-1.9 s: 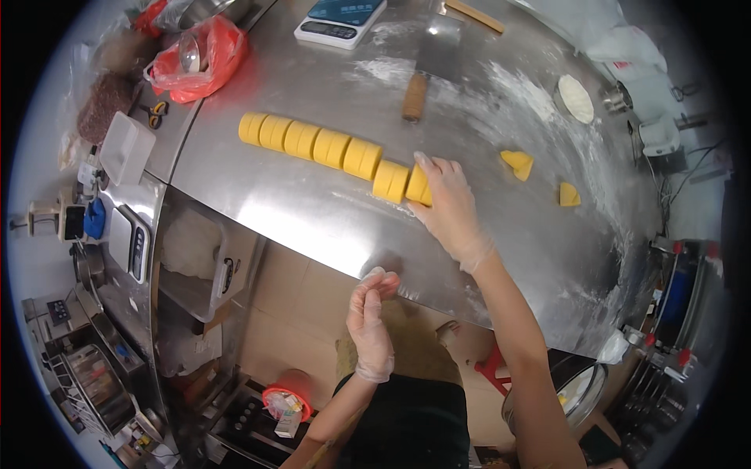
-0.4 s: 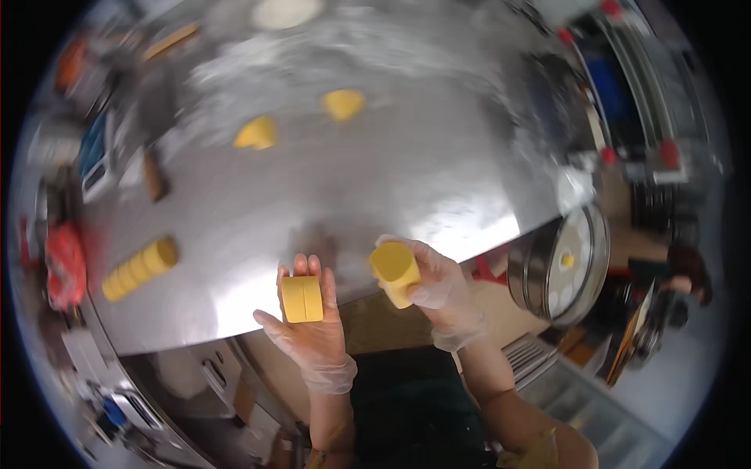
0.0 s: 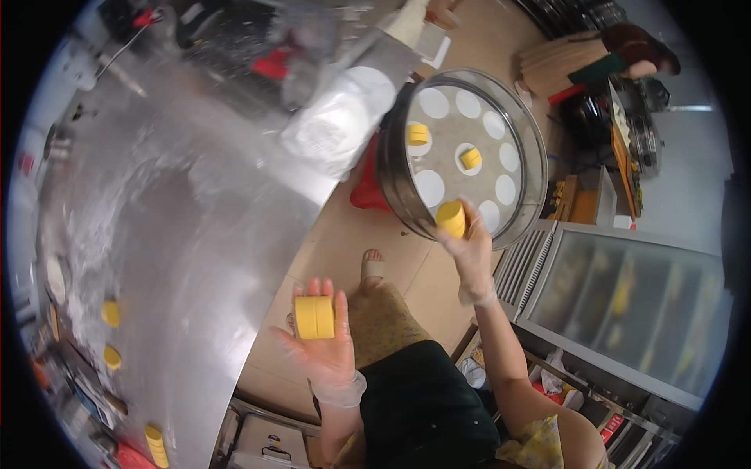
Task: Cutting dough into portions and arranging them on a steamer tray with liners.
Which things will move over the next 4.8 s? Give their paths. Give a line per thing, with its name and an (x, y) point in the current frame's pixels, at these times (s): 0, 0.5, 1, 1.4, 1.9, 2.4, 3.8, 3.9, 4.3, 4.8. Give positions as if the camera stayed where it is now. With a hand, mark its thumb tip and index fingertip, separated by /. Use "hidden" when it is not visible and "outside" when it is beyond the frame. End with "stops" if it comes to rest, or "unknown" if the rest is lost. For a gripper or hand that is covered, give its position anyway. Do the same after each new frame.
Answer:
yellow dough portion: (315, 317) (370, 260) (431, 221) (468, 216) (459, 217) stops
yellow dough portion: (451, 219) (423, 189) (430, 184) stops
yellow dough portion: (153, 434) (153, 434) (153, 434) (153, 434) (153, 434) (153, 434) (189, 452) (190, 460) outside outside
left hand: (269, 329)/(294, 288) (327, 265)/(355, 235) (391, 225)/(414, 208) (407, 232)/(412, 214) (381, 257)/(394, 233) (251, 383)/(253, 361) (195, 465)/(178, 442) outside/(180, 450) outside/(188, 460) outside/(187, 458)
right hand: (437, 232)/(458, 201) (415, 199)/(430, 175) (431, 246)/(437, 190) (463, 229)/(470, 198) (463, 224)/(473, 194) (281, 347)/(251, 327) (172, 447)/(144, 434) (165, 438)/(141, 431) (169, 432)/(148, 436) (173, 437)/(151, 441)

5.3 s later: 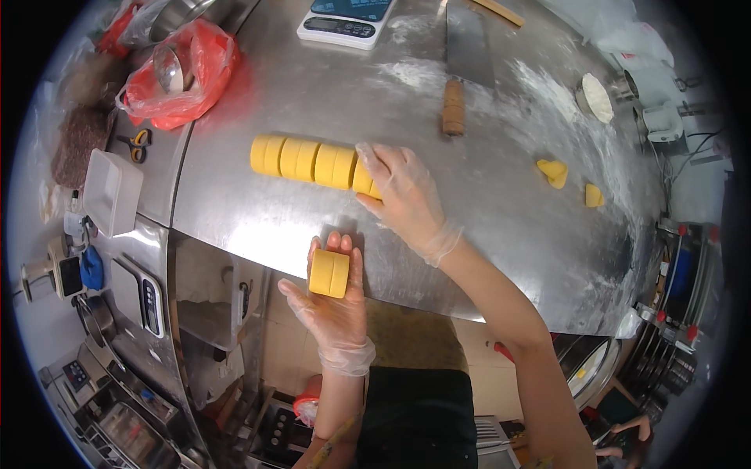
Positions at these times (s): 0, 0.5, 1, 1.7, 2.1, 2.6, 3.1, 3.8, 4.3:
yellow dough portion: (330, 273) (346, 269) (363, 264) (582, 369) (594, 370) (605, 358) stops
yellow dough portion: (366, 175) (378, 161) (440, 184) (581, 395) (595, 366) (598, 338) stops
right hand: (365, 197)/(366, 144) (373, 182)/(377, 126) (422, 208)/(437, 150) (573, 392)/(589, 391) (587, 367)/(604, 362) (591, 340)/(604, 334) (592, 364)/(604, 358) (588, 360)/(603, 357) (563, 396)/(573, 390)

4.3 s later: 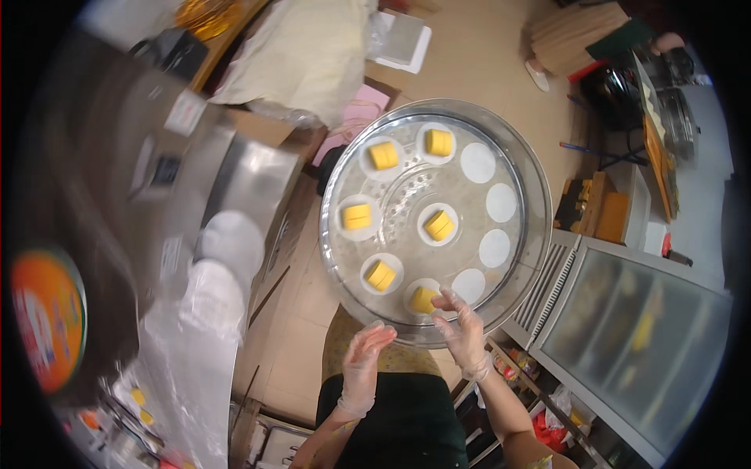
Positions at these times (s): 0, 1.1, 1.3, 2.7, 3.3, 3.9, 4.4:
yellow dough portion: (190, 465) (190, 465) (190, 465) (190, 464) (186, 462) outside outside
left hand: (376, 344)/(382, 326) outside/(248, 468) outside outside outside outside/(198, 468) outside
right hand: (437, 322)/(446, 289) (261, 468)/(237, 455) outside/(195, 467) (201, 461)/(182, 460) (194, 463)/(174, 449) outside (206, 465)/(186, 465)

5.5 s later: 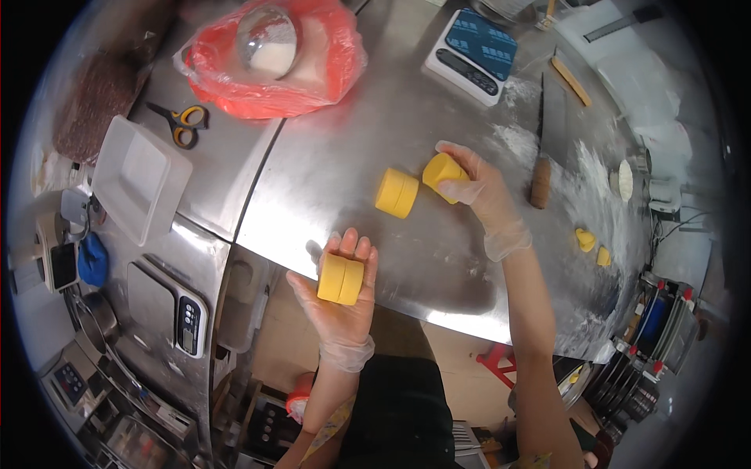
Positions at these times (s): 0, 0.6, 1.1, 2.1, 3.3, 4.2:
yellow dough portion: (340, 280) (525, 345) (552, 417) (575, 393) (551, 405) (562, 414)
yellow dough portion: (445, 177) (534, 348) (520, 433) (557, 390) (563, 394) (563, 394)
left hand: (283, 274)/(335, 241) (442, 311)/(482, 296) (542, 389)/(547, 395) (569, 372)/(564, 381) (569, 390)/(555, 388) (531, 386)/(531, 379)
right hand: (439, 192)/(443, 149) (523, 358)/(546, 329) (516, 429)/(527, 431) (555, 386)/(561, 394) (538, 399)/(544, 406) (501, 423)/(512, 416)

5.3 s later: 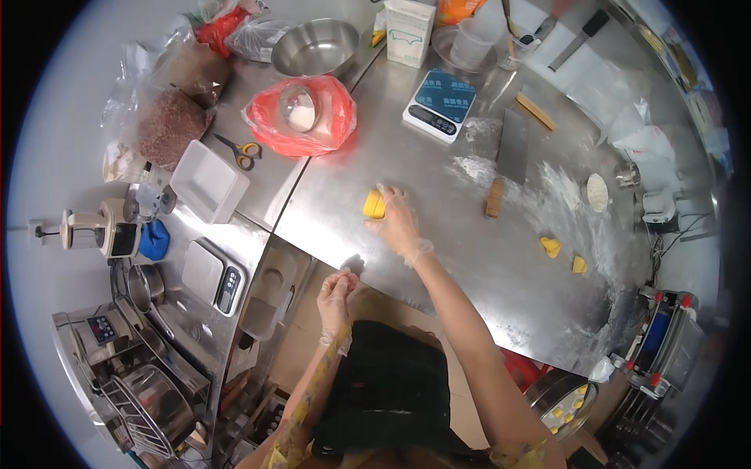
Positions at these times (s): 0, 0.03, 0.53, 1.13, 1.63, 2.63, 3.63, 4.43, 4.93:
yellow dough portion: (374, 204) (372, 203) (364, 208) (370, 201) (377, 222) (551, 430) (539, 434) stops
left hand: (346, 278)/(349, 274) (343, 277)/(346, 272) (337, 247)/(340, 243) (329, 246)/(332, 241) (344, 217)/(381, 208) (549, 395)/(539, 411) (584, 332)/(586, 325) (580, 351)/(583, 344) (565, 274)/(551, 266)
right hand: (373, 221)/(383, 188) (370, 220)/(379, 186) (369, 228)/(373, 195) (375, 221)/(380, 183) (373, 242)/(386, 200) (527, 416)/(547, 419) (533, 427)/(529, 438) (550, 403)/(556, 402) (555, 370)/(564, 360)

